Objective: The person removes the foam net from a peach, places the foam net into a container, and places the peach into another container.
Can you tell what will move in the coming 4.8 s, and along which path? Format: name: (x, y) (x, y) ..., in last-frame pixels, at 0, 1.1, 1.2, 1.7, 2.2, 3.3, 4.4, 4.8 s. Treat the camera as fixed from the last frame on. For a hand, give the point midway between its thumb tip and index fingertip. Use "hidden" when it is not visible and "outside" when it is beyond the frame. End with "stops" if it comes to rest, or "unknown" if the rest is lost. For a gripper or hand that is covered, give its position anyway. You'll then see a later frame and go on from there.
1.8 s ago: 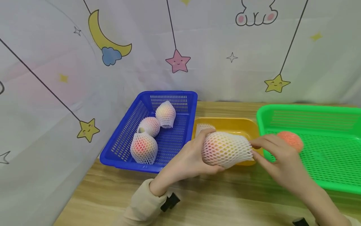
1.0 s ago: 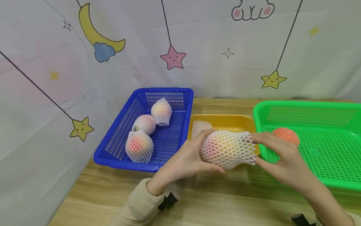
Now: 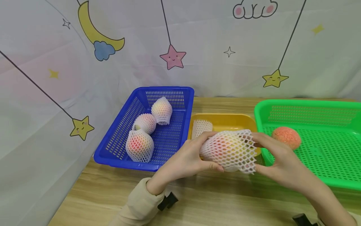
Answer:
yellow-red peach: (226, 150) (233, 151) (234, 151) (236, 151) (242, 151) (253, 149) (264, 144) (270, 144)
white foam net: (229, 151) (231, 153) (231, 153) (231, 153) (235, 154) (238, 151) (238, 148) (237, 148)
left hand: (217, 150) (217, 152) (218, 153) (218, 153) (213, 154) (210, 153) stops
right hand: (239, 151) (241, 153) (242, 153) (245, 154) (247, 154) (255, 149) (262, 146) (266, 144)

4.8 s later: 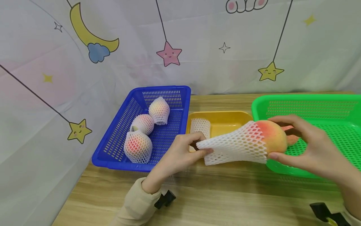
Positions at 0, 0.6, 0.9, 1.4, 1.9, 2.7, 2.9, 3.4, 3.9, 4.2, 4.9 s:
yellow-red peach: (267, 139) (277, 135) (282, 134) (296, 137) (305, 140) (303, 146) (300, 148) (293, 149) (289, 150) stops
white foam net: (234, 145) (232, 143) (229, 139) (231, 132) (230, 129) (226, 126) (225, 126) (223, 128) stops
left hand: (206, 150) (204, 147) (202, 145) (205, 145) (214, 146) (219, 139) (219, 138) (221, 138) (229, 144) (226, 142) (227, 137)
right hand: (264, 140) (273, 137) (277, 137) (283, 138) (289, 141) (288, 144) (285, 146) (279, 150) (276, 151) (275, 152) (271, 147)

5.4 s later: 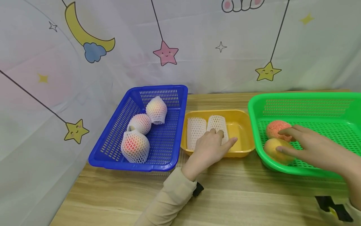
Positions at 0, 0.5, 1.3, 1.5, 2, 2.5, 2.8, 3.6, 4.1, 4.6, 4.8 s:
left hand: (225, 138) (226, 139) (228, 138) (229, 140) (218, 147) (195, 147) (176, 145) (134, 135) stops
right hand: (271, 141) (271, 139) (258, 142) (256, 143) (252, 144) stops

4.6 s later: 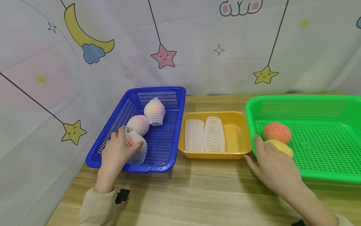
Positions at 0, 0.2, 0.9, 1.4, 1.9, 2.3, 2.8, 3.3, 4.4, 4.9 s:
yellow-red peach: (134, 148) (134, 147) (134, 148) (136, 148) (136, 147) (138, 146) (147, 141) (151, 137) (165, 130) (173, 129)
white foam net: (135, 148) (135, 148) (135, 148) (136, 148) (137, 147) (139, 146) (147, 141) (151, 137) (165, 129) (173, 129)
left hand: (131, 134) (130, 136) (130, 140) (133, 144) (133, 141) (135, 141) (144, 137) (149, 135) (163, 127) (171, 126)

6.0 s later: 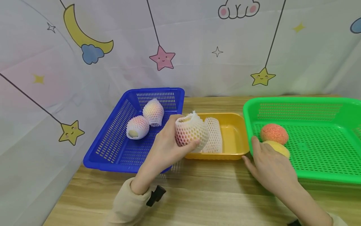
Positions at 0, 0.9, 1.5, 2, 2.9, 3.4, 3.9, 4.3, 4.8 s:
yellow-red peach: (191, 134) (209, 138) (215, 139) (219, 143) (224, 146) (225, 148) (228, 149) (229, 149) (232, 149)
white foam net: (191, 133) (207, 136) (215, 139) (219, 143) (222, 148) (223, 150) stops
left hand: (189, 129) (201, 133) (204, 133) (206, 135) (211, 138) (212, 138) (211, 138) (210, 138) (205, 138)
right hand: (245, 147) (243, 145) (230, 161) (238, 154) (234, 149) (231, 152) (230, 155) (233, 154) (237, 152)

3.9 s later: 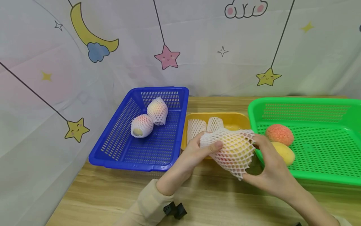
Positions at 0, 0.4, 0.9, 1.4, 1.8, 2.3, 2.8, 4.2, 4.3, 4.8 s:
yellow-red peach: (233, 149) (235, 149) (238, 148) (244, 147) (249, 144) (258, 139) (268, 135) (291, 139) (293, 140) (300, 139)
white foam net: (230, 151) (231, 150) (231, 148) (230, 146) (227, 142) (221, 137) (218, 127) (235, 124) (237, 124) (239, 124)
left hand: (216, 137) (215, 138) (210, 138) (207, 135) (204, 134) (200, 129) (197, 128) (226, 139) (227, 138) (232, 139)
right hand: (236, 154) (239, 154) (242, 152) (247, 147) (250, 144) (256, 141) (267, 137) (288, 141) (289, 141) (297, 140)

